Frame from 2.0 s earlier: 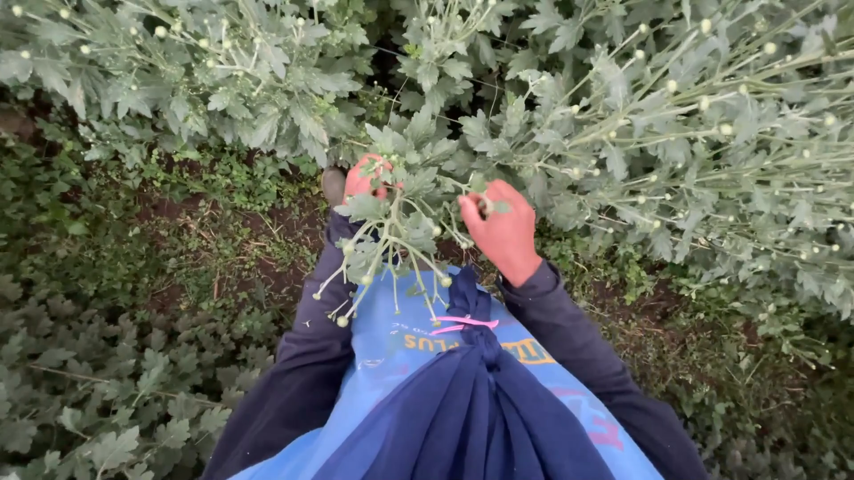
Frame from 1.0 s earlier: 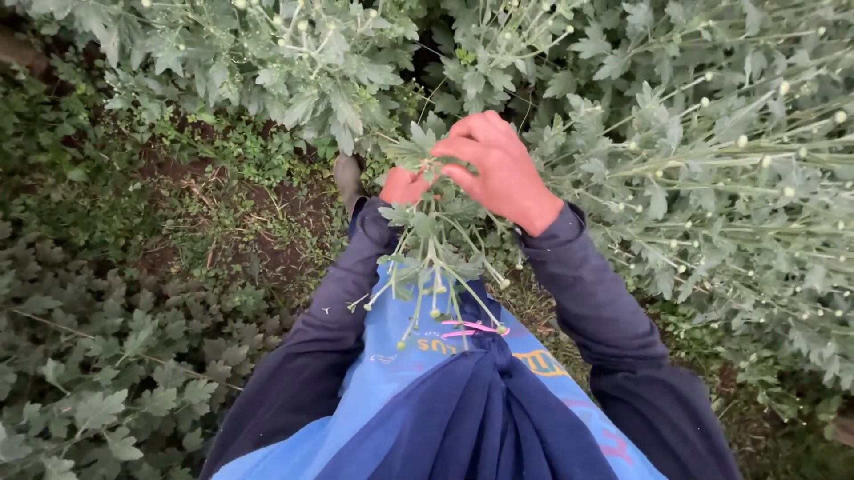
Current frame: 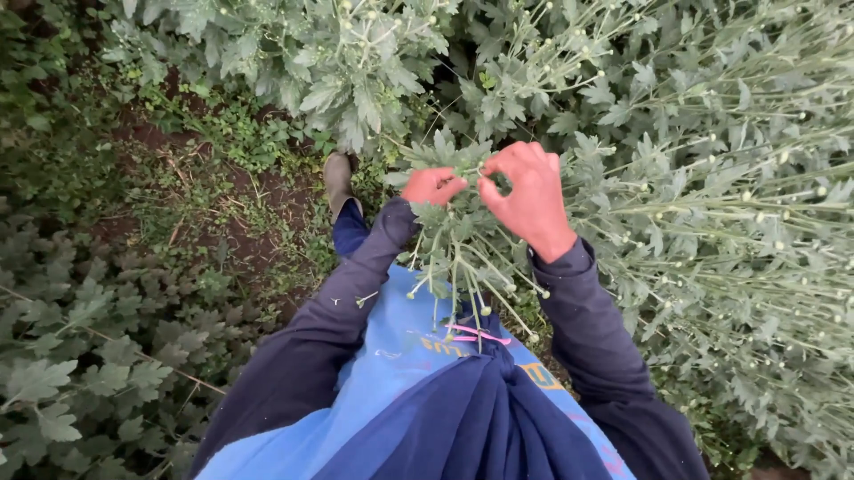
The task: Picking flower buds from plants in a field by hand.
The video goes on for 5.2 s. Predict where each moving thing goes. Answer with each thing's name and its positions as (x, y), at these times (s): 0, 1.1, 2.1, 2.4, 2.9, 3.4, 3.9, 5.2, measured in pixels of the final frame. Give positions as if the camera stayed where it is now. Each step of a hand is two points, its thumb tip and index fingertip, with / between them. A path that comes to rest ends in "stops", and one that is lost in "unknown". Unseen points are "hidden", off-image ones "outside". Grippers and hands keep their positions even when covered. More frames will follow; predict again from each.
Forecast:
left hand: (466, 183)/(465, 186) (474, 183)/(472, 190) (454, 172)/(448, 185) (444, 174)/(449, 177) (458, 173)/(445, 196) (450, 179)/(446, 183) (481, 183)/(476, 187) (532, 153)/(535, 148)
right hand: (487, 179)/(489, 178) (505, 181)/(501, 184) (521, 181)/(514, 181) (500, 186)/(493, 179) (473, 196)/(472, 193) (479, 198)/(484, 200) (484, 182)/(484, 174) (517, 150)/(519, 143)

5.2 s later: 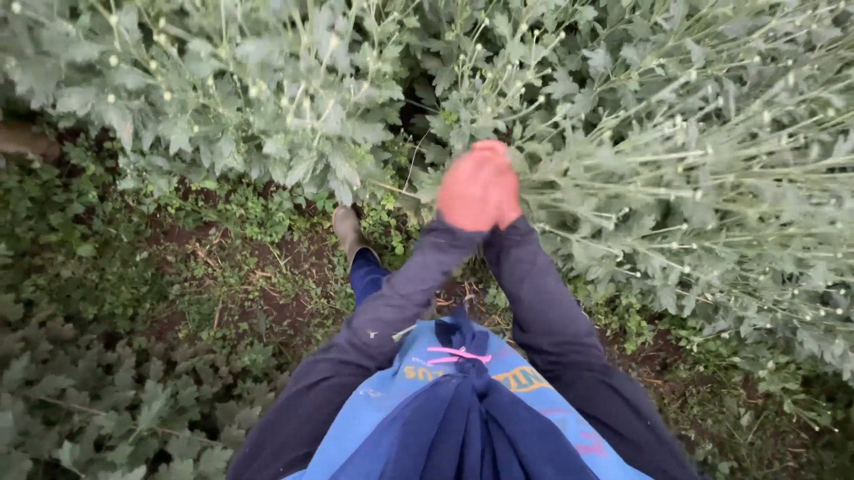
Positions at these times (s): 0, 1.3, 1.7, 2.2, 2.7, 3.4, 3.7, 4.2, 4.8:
thin chrysanthemum stem with buds: hidden (462, 86) (448, 107) (443, 107) (435, 116) (427, 7) (427, 7) (427, 7) (424, 120)
left hand: (496, 170)/(499, 164) (443, 126)/(445, 124) (424, 128)/(420, 124) (410, 136)/(404, 134) (401, 125)/(393, 119) (410, 110)/(409, 106) (384, 103)/(383, 100) (352, 133)/(342, 131) (379, 187)/(388, 179)
right hand: (483, 170)/(484, 162) (510, 90)/(514, 86) (517, 110)/(518, 115) (493, 101)/(490, 96) (456, 125)/(454, 122) (428, 159)/(427, 158) (469, 132)/(463, 128) (446, 154)/(440, 153) (463, 178)/(464, 184)

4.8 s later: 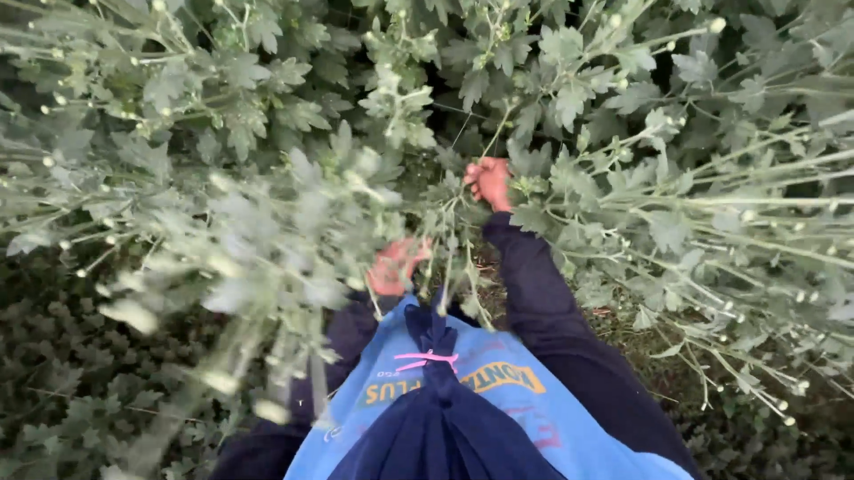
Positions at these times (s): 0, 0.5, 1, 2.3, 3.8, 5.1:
thin chrysanthemum stem with buds: (447, 220) (440, 234) (444, 247) (551, 236) (488, 315) (469, 307)
left hand: (401, 246)/(411, 232) (430, 278)/(433, 255) (422, 245)/(434, 231) (524, 146)/(535, 131) (495, 159)/(500, 155) (452, 159)/(457, 146)
right hand: (499, 184)/(501, 190) (443, 191)/(444, 174) (484, 155)/(484, 149) (509, 199)/(502, 194) (501, 188)/(499, 189) (499, 199)/(506, 189)

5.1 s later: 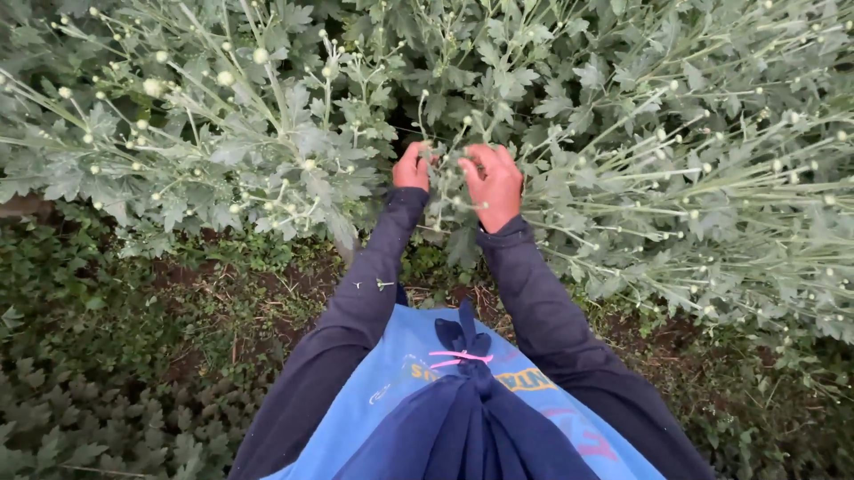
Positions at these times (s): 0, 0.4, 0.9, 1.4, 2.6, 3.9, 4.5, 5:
thin chrysanthemum stem with buds: (450, 171) (453, 171) (453, 180) (451, 191) (443, 181) (433, 162) (447, 165) (446, 155)
left hand: (425, 158)/(428, 147) (415, 157)/(423, 148) (419, 165)/(426, 155) (414, 160)/(420, 155) (403, 163)/(406, 157) (434, 185)/(433, 182) (446, 190)/(446, 185) (442, 183)/(444, 179)
right hand: (466, 159)/(470, 148) (492, 160)/(490, 156) (480, 149)/(481, 138) (487, 187)/(483, 180) (480, 175)/(476, 174) (463, 178)/(459, 171) (462, 180)/(459, 186) (475, 203)/(463, 192)

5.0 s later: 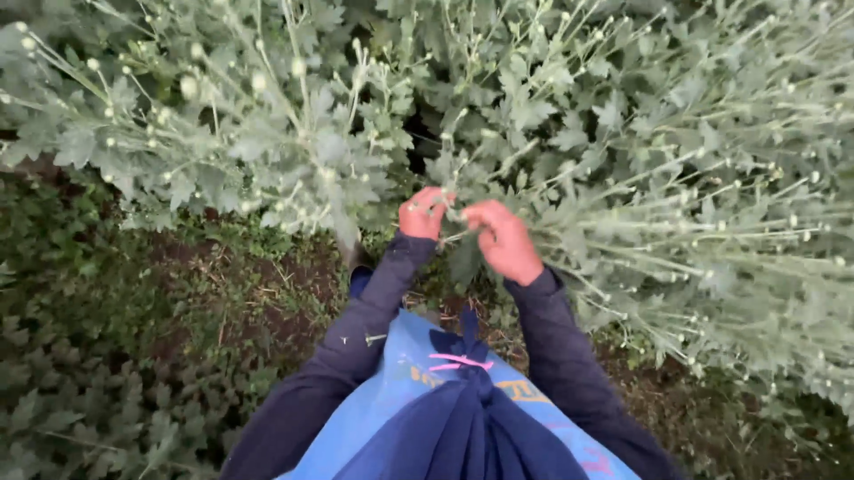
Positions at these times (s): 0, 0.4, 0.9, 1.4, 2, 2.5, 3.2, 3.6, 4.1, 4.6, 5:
leafy chrysanthemum stem with small buds: hidden hidden hidden hidden hidden hidden (535, 105) (520, 107) (517, 104) (513, 124) (508, 119)
left hand: (449, 203)/(451, 199) (450, 209)/(457, 205) (451, 194)/(453, 190) (457, 196)/(457, 188) (454, 192)/(453, 180) (450, 181)/(447, 162) (510, 121)/(515, 99) (490, 118)/(489, 111) (482, 123)/(489, 110) (486, 140)/(493, 135) (481, 147)/(483, 144)
right hand: (479, 229)/(468, 217) (466, 197)/(468, 205) (437, 227)/(445, 223) (451, 212)/(460, 226) (403, 235)/(401, 231) (498, 146)/(514, 127) (520, 130)/(530, 114) (514, 131)/(522, 127) (494, 105)/(514, 98) (489, 126)/(488, 129) (476, 120)/(485, 131)

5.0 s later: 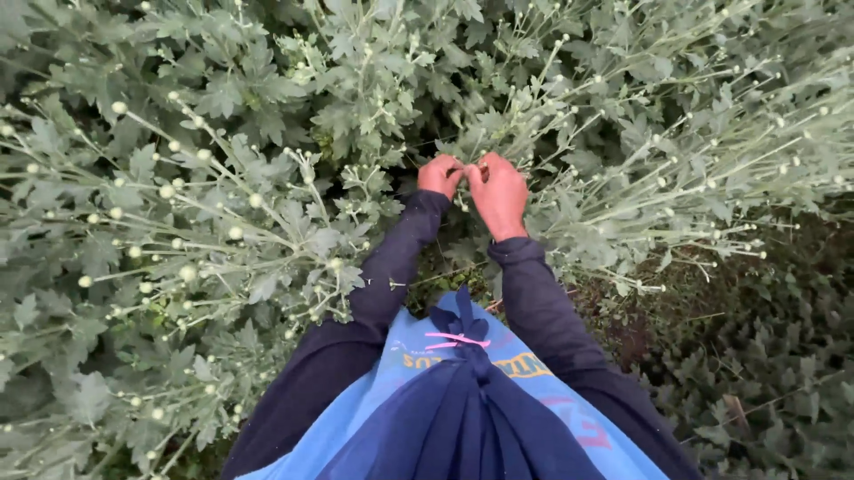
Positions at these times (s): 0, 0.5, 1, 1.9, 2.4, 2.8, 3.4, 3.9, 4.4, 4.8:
leafy chrysanthemum stem with small buds: (480, 144) (488, 152) (482, 143) (486, 143) (483, 141) (485, 141) (472, 152) (468, 150) (466, 154) (477, 159)
left hand: (464, 171)/(464, 168) (457, 173)/(458, 168) (459, 169)/(463, 159) (461, 173)/(465, 165) (458, 172)/(462, 164) (459, 172)/(461, 166) (448, 174)/(452, 167) (449, 174)/(454, 167) (444, 174)/(451, 168) (439, 159)/(436, 154)
right hand: (469, 172)/(479, 174) (378, 238)/(369, 230) (469, 168)/(470, 160) (461, 171)/(465, 174) (473, 156)/(477, 157) (458, 158)/(467, 167) (479, 156)/(476, 142) (459, 156)/(458, 147) (467, 163)/(459, 151) (410, 221)/(405, 223)

